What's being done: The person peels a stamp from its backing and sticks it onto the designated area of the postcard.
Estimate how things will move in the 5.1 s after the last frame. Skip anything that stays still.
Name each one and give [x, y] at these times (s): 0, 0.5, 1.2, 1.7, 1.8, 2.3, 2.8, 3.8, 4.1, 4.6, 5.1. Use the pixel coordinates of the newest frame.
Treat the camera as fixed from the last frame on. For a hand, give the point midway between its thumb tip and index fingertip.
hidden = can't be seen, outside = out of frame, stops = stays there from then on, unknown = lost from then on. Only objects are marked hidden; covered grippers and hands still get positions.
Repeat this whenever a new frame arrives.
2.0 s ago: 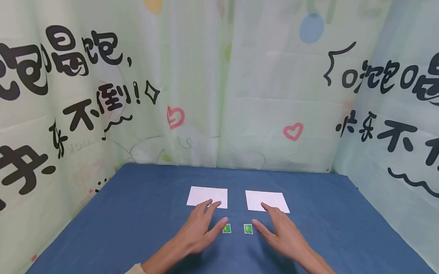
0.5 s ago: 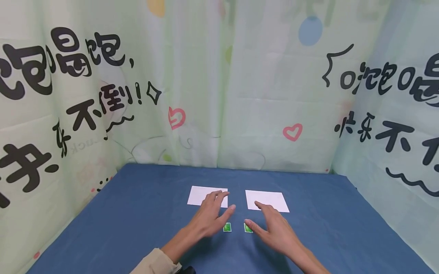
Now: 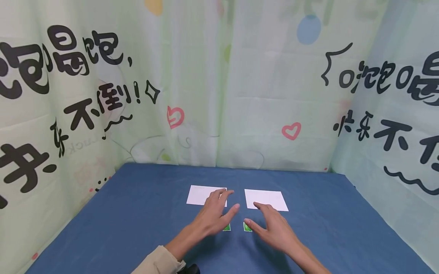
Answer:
left hand: [241, 197] [245, 197] [247, 196] [248, 197] [248, 197] [247, 197] [248, 196] [250, 200] [251, 200] [253, 203] [254, 203]
right hand: [254, 211] [254, 212] [254, 213] [253, 214] [253, 215] [253, 217] [252, 219] [252, 224] stops

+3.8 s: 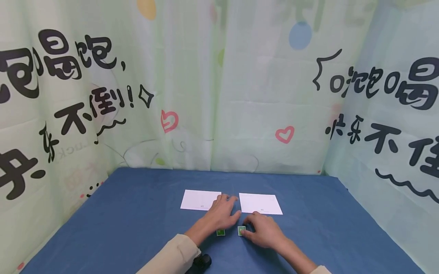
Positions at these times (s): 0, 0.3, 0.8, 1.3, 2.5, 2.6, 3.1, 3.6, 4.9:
green postage stamp: [241, 231] [241, 231] [241, 231] [241, 231] [241, 231] [241, 231] [242, 231] [243, 230] [241, 222]
right hand: [247, 227] [247, 228] [247, 228] [248, 228] [249, 229] [249, 229] [250, 228] [250, 226] [251, 218]

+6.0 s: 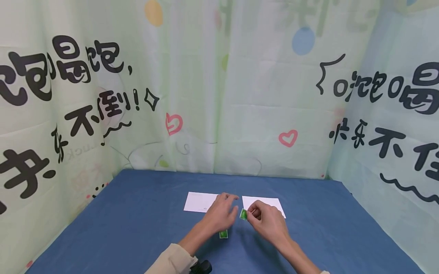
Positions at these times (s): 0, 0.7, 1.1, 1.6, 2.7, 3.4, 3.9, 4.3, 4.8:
green postage stamp: [244, 215] [243, 210] [243, 208] [243, 207] [242, 202] [242, 201] [240, 202] stops
right hand: [253, 212] [253, 209] [253, 208] [253, 207] [252, 202] [252, 202] [250, 202] [250, 203] [247, 204]

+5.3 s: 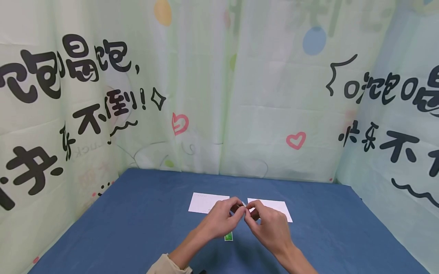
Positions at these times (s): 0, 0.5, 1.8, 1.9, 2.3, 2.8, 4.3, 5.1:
left hand: [251, 208] [250, 207] [249, 208] [249, 208] [248, 208] [248, 208] [247, 207] [241, 200]

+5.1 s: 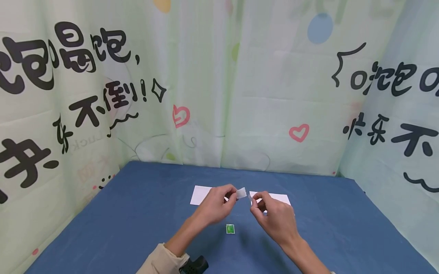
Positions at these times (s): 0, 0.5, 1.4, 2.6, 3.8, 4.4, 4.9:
green postage stamp: [241, 193] [241, 193] [243, 195] [243, 200] [247, 203] [256, 196] [264, 190]
small white stamp backing paper: [251, 199] [250, 218] [252, 243] stops
left hand: [244, 195] [244, 195] [245, 198] [249, 201] stops
right hand: [260, 200] [260, 200] [255, 203] [251, 205] [254, 204] [266, 197] [273, 192]

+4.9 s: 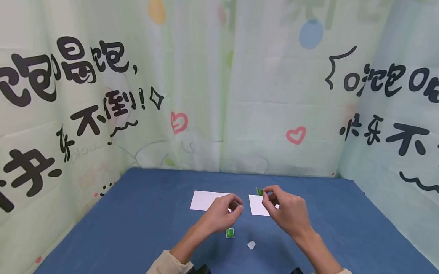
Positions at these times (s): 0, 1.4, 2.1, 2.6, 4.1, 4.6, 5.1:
green postage stamp: [261, 192] [274, 198] [275, 202] [276, 204] [281, 208] [283, 209] [285, 210]
left hand: [248, 206] [254, 206] [258, 207] [258, 206] [262, 206] stops
right hand: [269, 194] [283, 198] [283, 202] [285, 203] [289, 207] [291, 207] [293, 208]

